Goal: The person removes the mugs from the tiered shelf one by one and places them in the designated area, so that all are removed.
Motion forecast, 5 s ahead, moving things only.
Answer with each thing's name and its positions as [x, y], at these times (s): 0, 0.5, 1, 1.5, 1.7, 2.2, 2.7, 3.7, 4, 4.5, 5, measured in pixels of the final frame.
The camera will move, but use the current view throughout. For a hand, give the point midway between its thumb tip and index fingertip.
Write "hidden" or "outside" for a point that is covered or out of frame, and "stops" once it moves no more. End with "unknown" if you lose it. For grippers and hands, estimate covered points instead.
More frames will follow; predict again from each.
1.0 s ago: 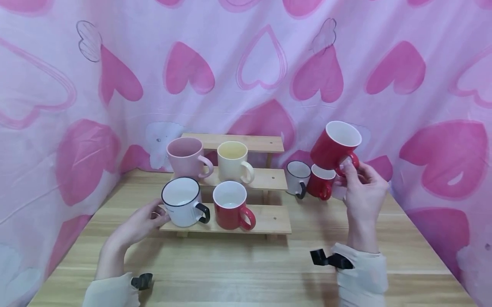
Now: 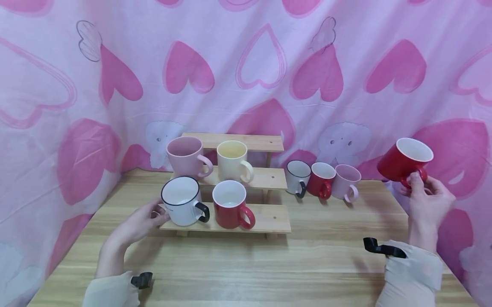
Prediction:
red mug with white interior: [405, 161] [388, 175] [378, 181] [377, 184] [375, 185] [371, 185] stops
right hand: [419, 172] [405, 185] [391, 191] [385, 193] [382, 194] [378, 195] [379, 193] [390, 181] [363, 171] [308, 172] [266, 179]

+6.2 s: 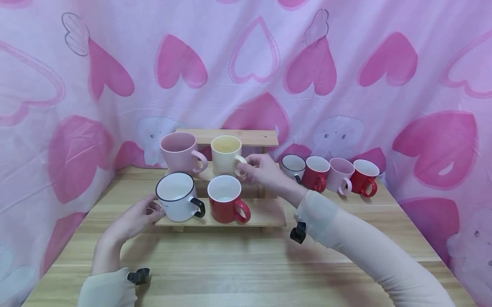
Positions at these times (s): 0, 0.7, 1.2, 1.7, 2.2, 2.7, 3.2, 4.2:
pale yellow mug: [227, 155] [241, 149] [274, 152] [310, 169] [311, 188] [309, 194] [306, 199] [302, 199]
right hand: [239, 168] [251, 161] [283, 168] [315, 189] [314, 208] [309, 216] [307, 219] [305, 219]

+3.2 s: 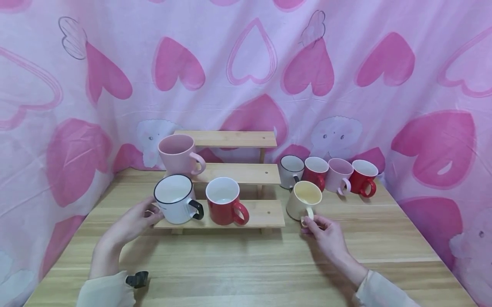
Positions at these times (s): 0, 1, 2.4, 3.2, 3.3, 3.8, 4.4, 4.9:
pale yellow mug: [304, 200] [299, 199] [289, 199] stops
right hand: [306, 220] [304, 219] [304, 176] [256, 166] [249, 167] [221, 163] [192, 158] [189, 161]

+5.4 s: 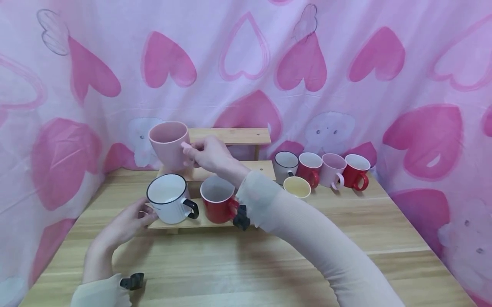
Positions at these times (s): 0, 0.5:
large pink mug: [171, 144] [189, 129]
right hand: [183, 152] [197, 138]

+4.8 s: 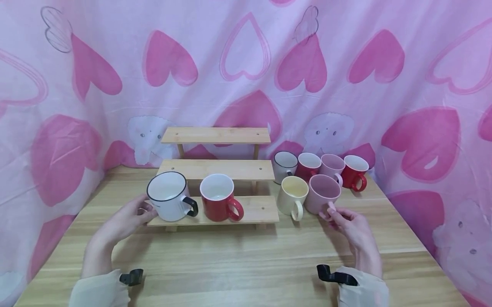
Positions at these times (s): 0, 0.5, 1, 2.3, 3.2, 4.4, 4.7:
red mug with white interior: [218, 197] [218, 197] [218, 197] [218, 198] [218, 199] [227, 188] [242, 180]
right hand: [331, 210] [335, 210] [347, 191] [231, 205] [232, 213] [243, 206] [258, 200]

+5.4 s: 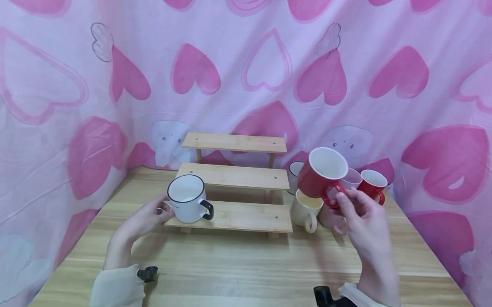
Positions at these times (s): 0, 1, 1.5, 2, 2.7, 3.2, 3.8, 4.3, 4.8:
red mug with white interior: [323, 174] [390, 187] [389, 202] [375, 210] [368, 211] [366, 212] stops
right hand: [339, 195] [401, 205] [403, 221] [388, 228] [380, 229] [377, 230] stops

